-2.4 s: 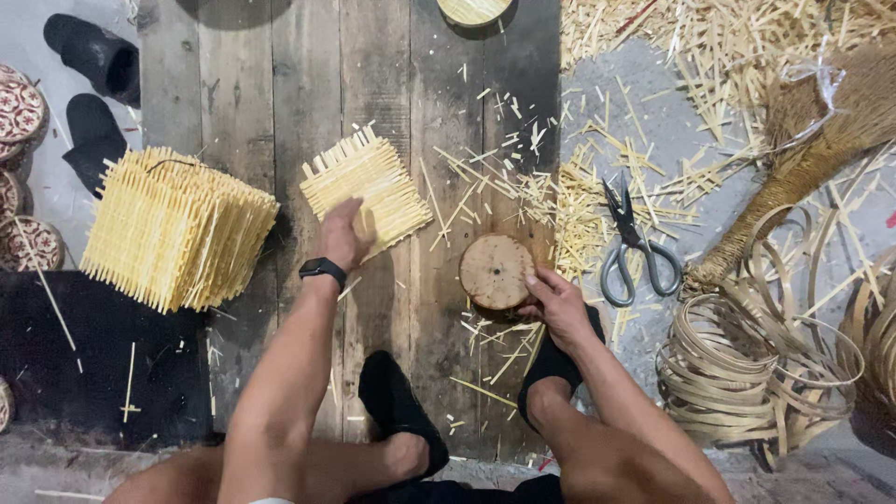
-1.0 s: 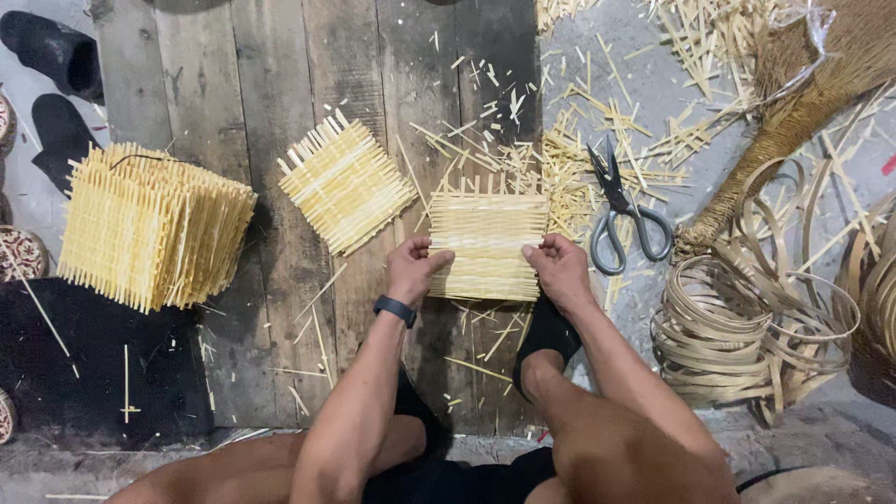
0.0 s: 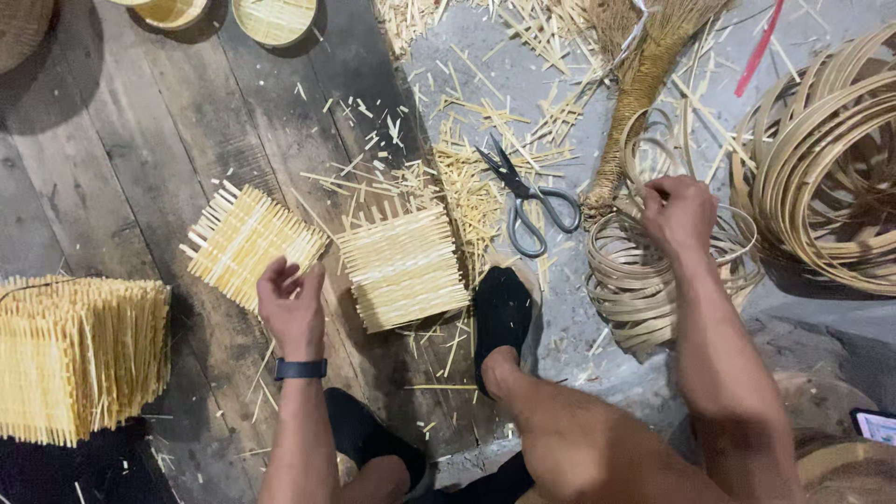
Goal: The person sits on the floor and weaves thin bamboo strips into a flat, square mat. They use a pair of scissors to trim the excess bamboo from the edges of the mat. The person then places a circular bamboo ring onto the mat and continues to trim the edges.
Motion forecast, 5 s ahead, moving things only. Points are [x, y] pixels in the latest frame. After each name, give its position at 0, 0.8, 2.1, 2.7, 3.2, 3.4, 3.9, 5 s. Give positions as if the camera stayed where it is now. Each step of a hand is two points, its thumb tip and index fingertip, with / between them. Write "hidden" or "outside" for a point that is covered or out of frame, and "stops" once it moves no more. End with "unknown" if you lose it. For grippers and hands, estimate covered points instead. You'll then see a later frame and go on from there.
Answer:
thin bamboo ring: [669, 235] [467, 391] [392, 300] [406, 263] [411, 251] [413, 249] [412, 245] [421, 253]
left hand: [322, 267]/[294, 258] [354, 286]/[398, 309] [333, 246]/[331, 279] [346, 232]/[357, 254] [372, 252]/[366, 246] [372, 253]/[367, 249] [376, 253]/[371, 247] [382, 254]/[374, 250]
right hand: [641, 194]/[643, 189] [412, 338]/[416, 325] [408, 233]/[434, 260] [449, 200]/[463, 237] [444, 231]/[452, 222] [446, 233]/[454, 224] [444, 227]/[451, 220] [448, 234]/[459, 227]

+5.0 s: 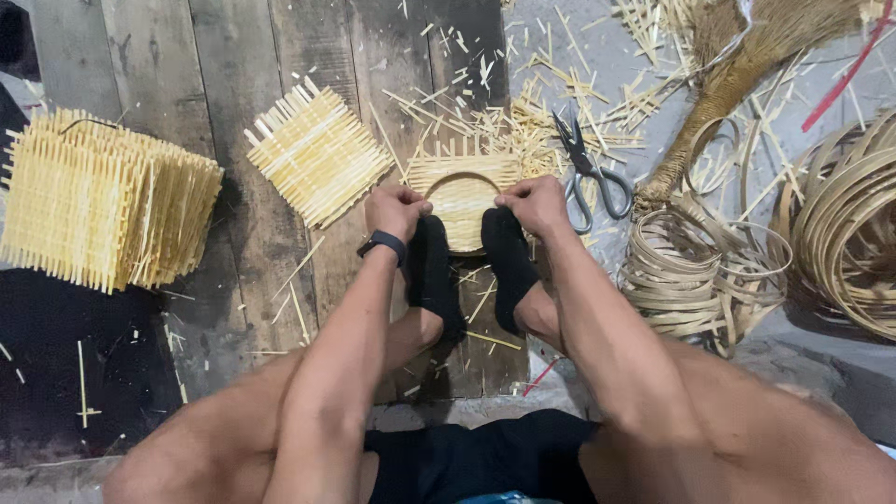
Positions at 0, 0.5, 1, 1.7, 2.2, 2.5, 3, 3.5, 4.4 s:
thin bamboo ring: [463, 213] [473, 209] [463, 212] [453, 208] [453, 200] [456, 207] [459, 192] [457, 196] [465, 195]
grey-handled scissors: [585, 167] [585, 167] [585, 167] [585, 167] [585, 167] [558, 177] [568, 201] [521, 222] [533, 206]
left hand: [424, 206]/[417, 201] [464, 169]/[462, 164] [460, 168]/[454, 169] [455, 170]/[451, 166] [450, 245]/[455, 239] [464, 233]/[459, 189] [442, 219]/[476, 178] [464, 225]/[445, 175] [484, 218]/[472, 175]
right hand: [496, 199]/[506, 196] [455, 242]/[457, 265] [466, 232]/[469, 246] [526, 147]/[529, 160] [606, 198]/[613, 194] [562, 220]/[585, 194] [554, 234]/[570, 229] [512, 227]/[524, 253] [542, 220]/[562, 209]

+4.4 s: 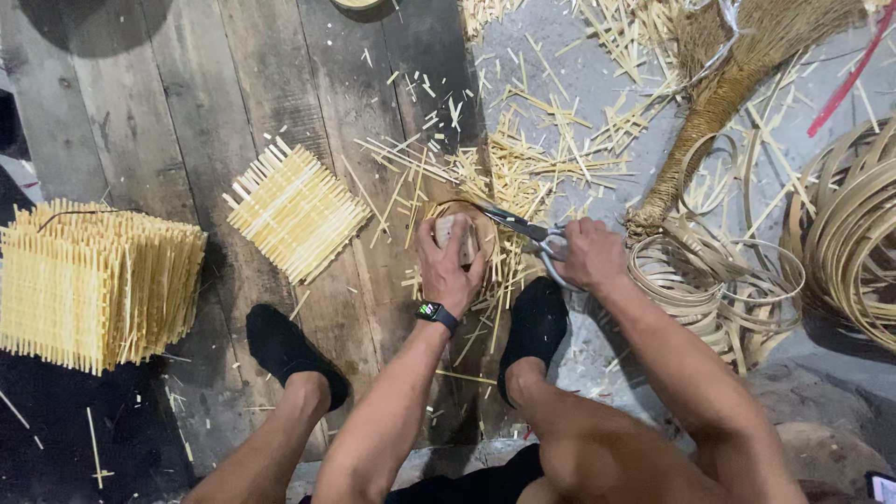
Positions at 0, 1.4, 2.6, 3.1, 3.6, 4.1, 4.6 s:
grey-handled scissors: [538, 234] [533, 231] [540, 224] [537, 223] [537, 226] [559, 211] [629, 267]
small pale speckled block: [455, 237] [460, 243] [468, 243] [467, 248] [465, 250] [469, 261] [459, 250]
left hand: [480, 256]/[463, 215] [490, 259]/[477, 227] [484, 263]/[457, 220] [465, 271]/[468, 227] [478, 269]/[471, 231] [474, 278]/[479, 241] [477, 261]/[445, 233]
right hand: [548, 248]/[571, 235] [549, 244]/[570, 225] [563, 235]/[576, 222] [558, 233]/[573, 216] [554, 235]/[572, 218] [565, 226]/[589, 222] [628, 271]/[653, 273]

